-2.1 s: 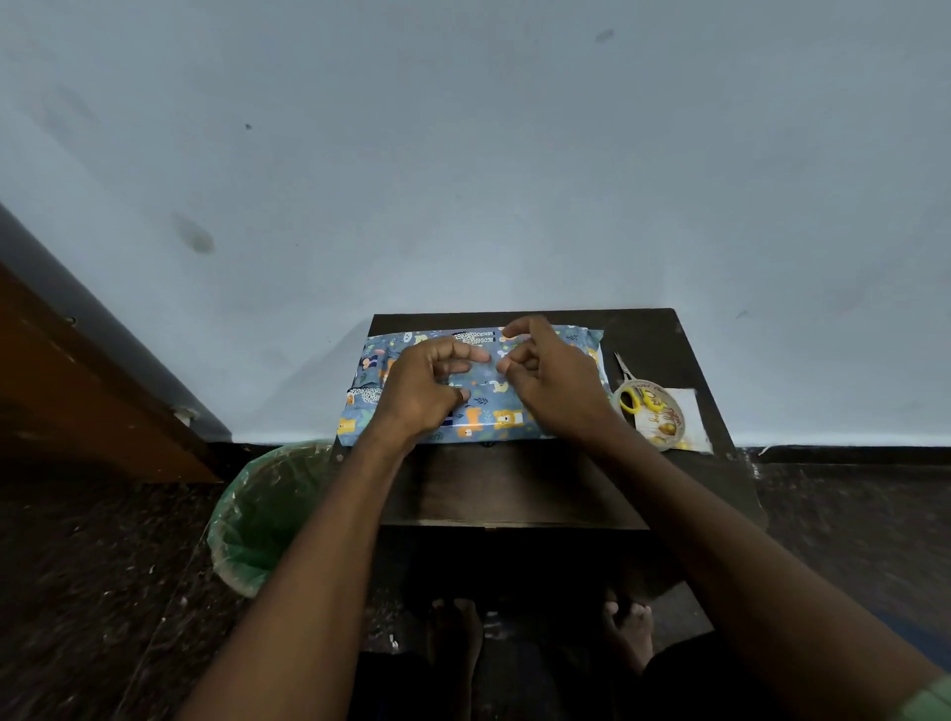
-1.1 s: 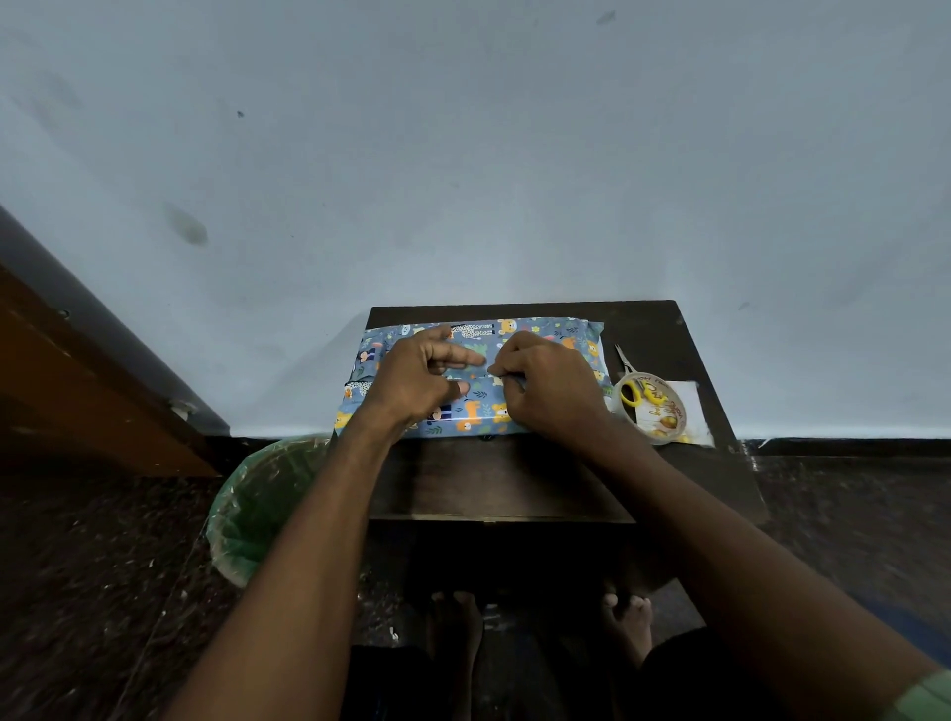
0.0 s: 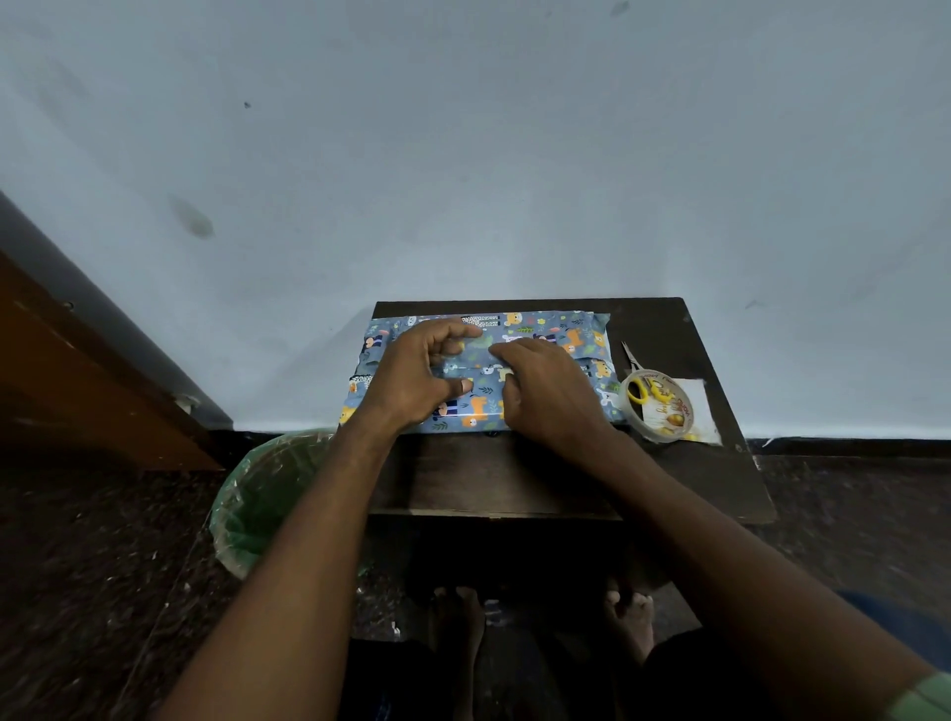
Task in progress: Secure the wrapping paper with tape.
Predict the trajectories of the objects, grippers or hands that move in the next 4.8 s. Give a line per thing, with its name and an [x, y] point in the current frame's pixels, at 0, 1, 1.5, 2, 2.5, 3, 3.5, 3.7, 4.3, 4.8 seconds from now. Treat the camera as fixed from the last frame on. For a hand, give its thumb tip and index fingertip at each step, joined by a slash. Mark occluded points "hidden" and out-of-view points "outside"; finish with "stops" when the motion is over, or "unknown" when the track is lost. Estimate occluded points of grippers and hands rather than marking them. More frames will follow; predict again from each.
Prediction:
roll of clear tape: [657, 406] [657, 406] [657, 406] [657, 406] [657, 406] [657, 406] [657, 406] [661, 409] [643, 378] [584, 378]
left hand: [471, 390]/[477, 333] [465, 386]/[485, 360] [464, 386]/[487, 361] [472, 369]/[484, 362] [486, 362]/[476, 347] [453, 347]/[466, 349] [556, 349]/[583, 340] [574, 345]/[603, 338] [600, 336]/[609, 341] [553, 338]/[555, 338]
right hand: [514, 385]/[499, 348] [516, 379]/[506, 362] [517, 374]/[485, 368] [515, 375]/[483, 375] [515, 377]/[487, 378] [519, 389]/[489, 391] [629, 360]/[596, 346] [649, 385]/[621, 357] [659, 341]/[615, 314] [590, 343]/[558, 303]

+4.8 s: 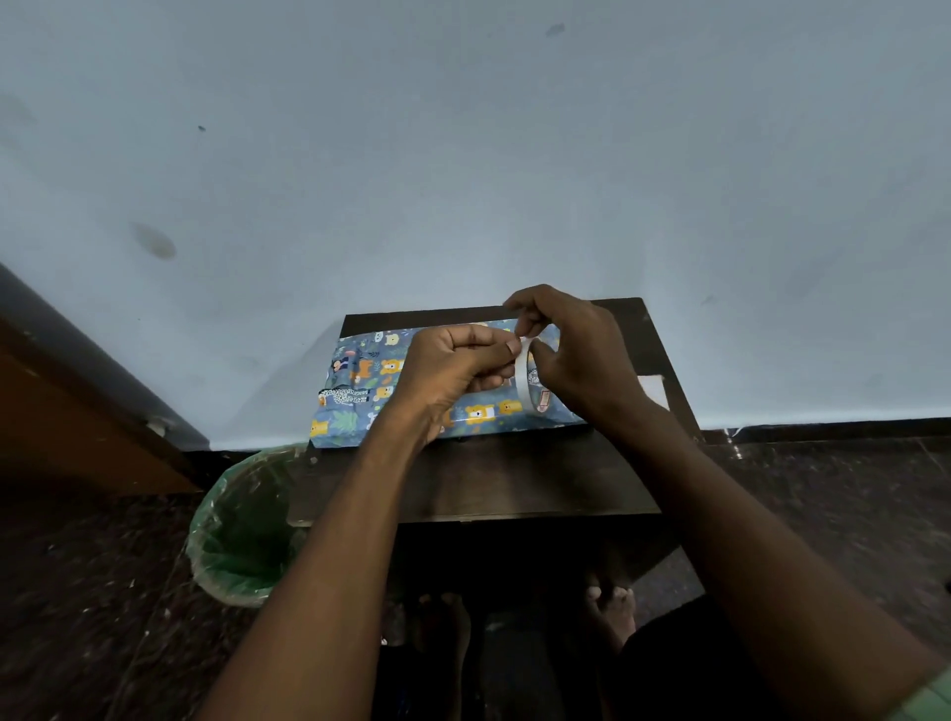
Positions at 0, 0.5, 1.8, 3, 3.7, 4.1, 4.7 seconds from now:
roll of clear tape: [539, 381] [517, 385] [523, 389] [547, 392] [534, 386] [518, 381] [519, 382]
yellow-handled scissors: hidden hidden hidden [596, 367] [570, 341] [564, 356] [559, 350]
left hand: [512, 344]/[514, 343] [483, 326]/[489, 323] [502, 337]/[503, 321] [554, 339]/[556, 314] [534, 334]/[532, 310] [516, 333]/[519, 306] [518, 337]/[521, 308]
right hand: [548, 346]/[514, 309] [517, 368]/[507, 349] [531, 368]/[516, 358] [596, 383]/[610, 373] [593, 356]/[573, 337] [574, 377]/[556, 348] [569, 364]/[553, 338]

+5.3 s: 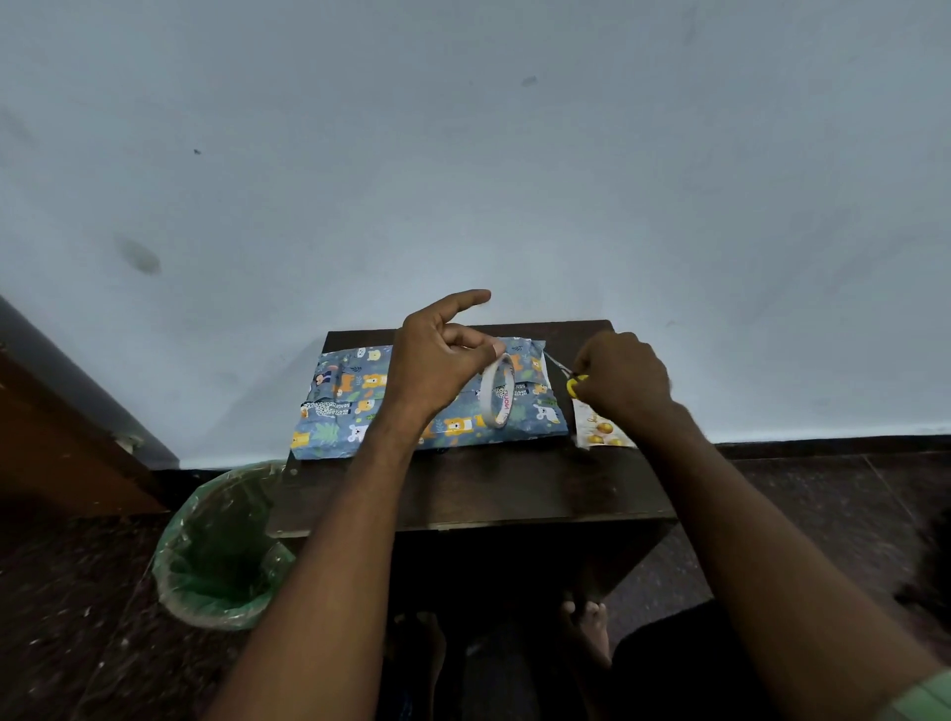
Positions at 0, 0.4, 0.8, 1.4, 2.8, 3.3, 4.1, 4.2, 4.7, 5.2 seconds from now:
roll of clear tape: [496, 391] [524, 390] [533, 396] [541, 396] [586, 402] [584, 405] [603, 405] stops
yellow-handled scissors: [572, 379] [590, 408] stops
left hand: [502, 345]/[485, 296] [534, 349]/[521, 296] [537, 347]/[519, 292] [541, 348]/[517, 288] [469, 379]/[497, 359] [476, 417]/[485, 365] [485, 412]/[491, 377] stops
right hand: [581, 386]/[576, 375] [547, 386]/[532, 355] [537, 370]/[525, 372] [542, 373]/[531, 377] [588, 376]/[568, 368] [574, 365]/[558, 362] [492, 409]/[501, 386] [496, 411]/[510, 369] [498, 406]/[494, 385] [498, 401]/[486, 388]

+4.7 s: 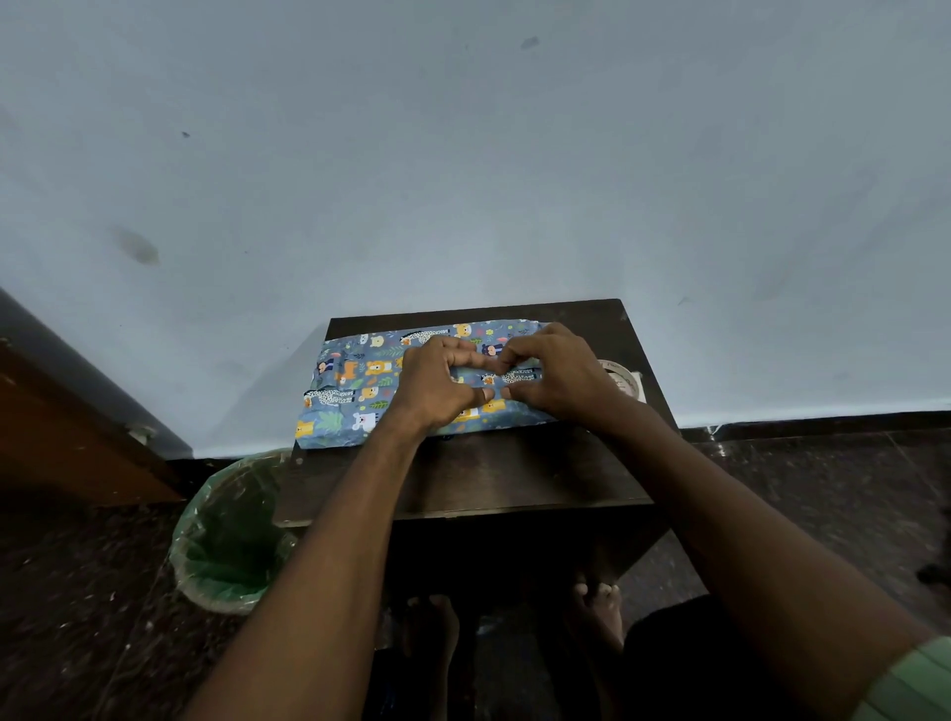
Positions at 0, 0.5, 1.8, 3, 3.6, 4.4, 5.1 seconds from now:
roll of clear tape: [612, 387] [612, 387] [612, 387] [574, 354] [557, 356] [548, 380] [546, 384]
left hand: [492, 394]/[494, 360] [494, 392]/[494, 358] [465, 371]/[485, 341] [540, 322]/[543, 331] [538, 331]/[536, 328] [544, 341]/[536, 318] [548, 337]/[546, 317]
right hand: [504, 391]/[500, 369] [505, 386]/[492, 373] [540, 390]/[506, 387] [582, 326]/[565, 322] [572, 331]/[557, 324] [562, 370]/[551, 359] [593, 379]/[587, 362]

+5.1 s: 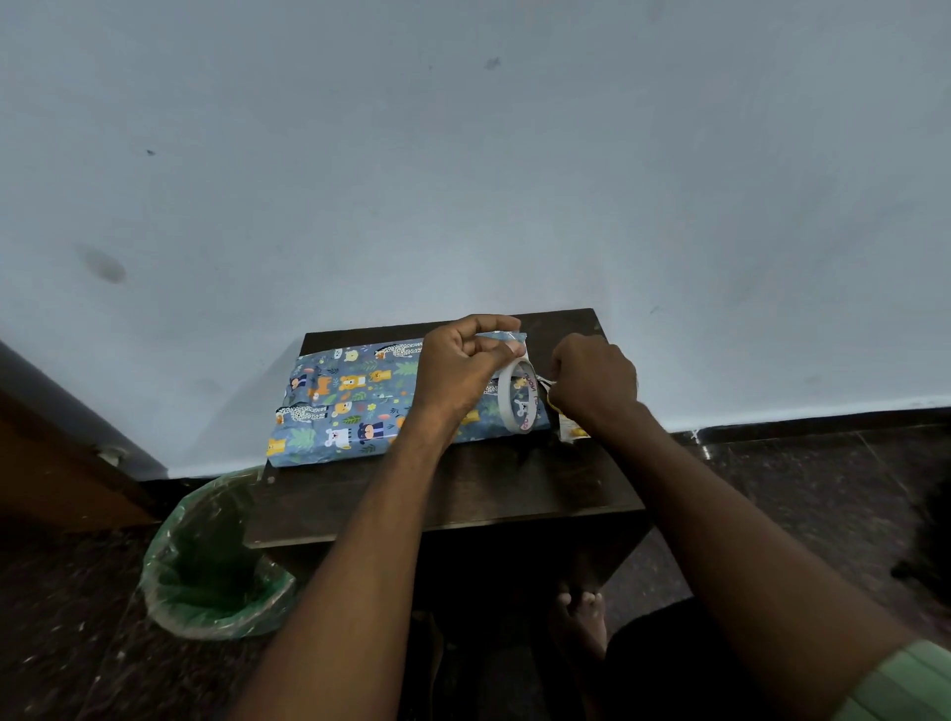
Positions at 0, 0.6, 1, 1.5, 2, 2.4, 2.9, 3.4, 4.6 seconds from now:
roll of clear tape: [517, 395] [516, 389] [513, 386] [509, 383] [512, 386] [508, 385] [514, 386] [520, 392] [542, 384]
yellow-handled scissors: [554, 391] [560, 354] [552, 356] [548, 357] [543, 353] [558, 363] [556, 388] [557, 396] [557, 396]
left hand: [518, 349]/[516, 329] [516, 345]/[511, 324] [505, 341]/[504, 321] [500, 339]/[501, 318] [499, 346]/[506, 320] [498, 341]/[481, 297] [515, 341]/[499, 295] [523, 344]/[500, 282] [468, 370]/[471, 338]
right hand: [565, 389]/[560, 372] [580, 354]/[552, 351] [566, 372]/[549, 353] [558, 376]/[541, 351] [555, 368]/[536, 347] [567, 379]/[552, 362] [562, 384]/[570, 376] [530, 359]/[521, 369] [554, 369]/[541, 369]

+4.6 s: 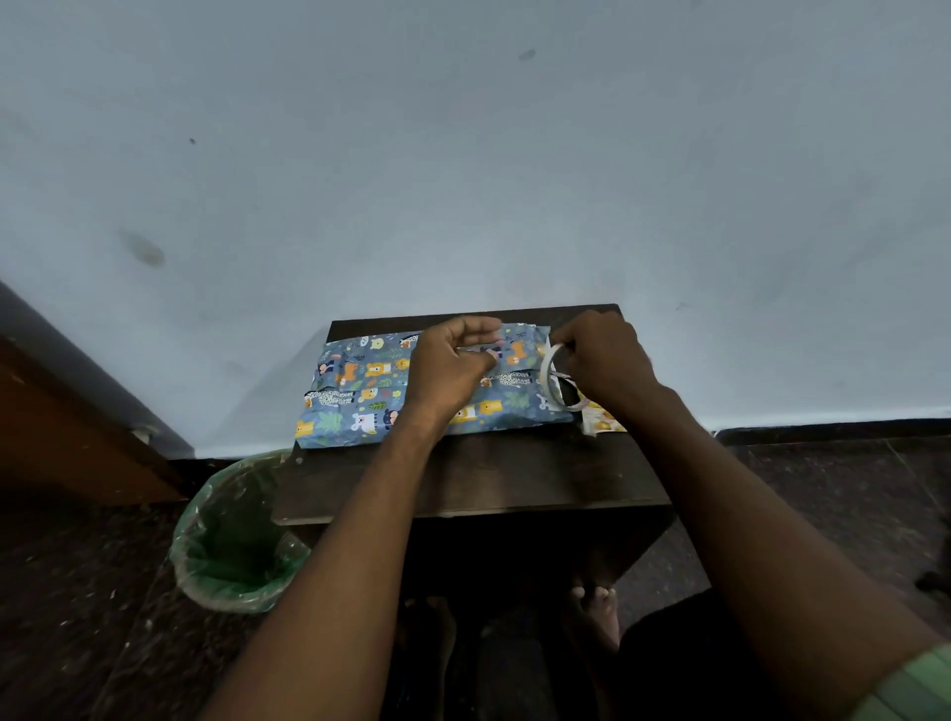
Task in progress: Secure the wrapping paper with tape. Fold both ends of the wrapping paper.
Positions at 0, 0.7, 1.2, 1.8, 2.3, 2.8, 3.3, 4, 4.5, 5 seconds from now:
gift in blue patterned wrapping paper: [435, 382] [435, 382] [435, 382] [435, 382] [435, 382] [435, 382] [435, 382] [432, 385] [419, 382] [413, 380]
roll of clear tape: [565, 378] [583, 387] [583, 387] [583, 387] [583, 387] [583, 387] [583, 387] [583, 387] [588, 391] [594, 381]
left hand: [492, 361]/[496, 329] [360, 391]/[382, 369] [348, 412]/[360, 370] [366, 400]/[371, 379] [366, 397]/[368, 373] [368, 395]/[348, 360] [374, 396]/[384, 355] [510, 385]/[501, 350] [510, 393]/[471, 331] [494, 382]/[468, 336]
right hand: [577, 363]/[564, 362] [410, 388]/[394, 366] [389, 393]/[379, 388] [388, 398]/[384, 381] [395, 391]/[371, 388] [392, 391]/[369, 383] [413, 404]/[393, 415] [565, 378]/[555, 378] [556, 373]/[552, 375] [493, 386]/[498, 394]

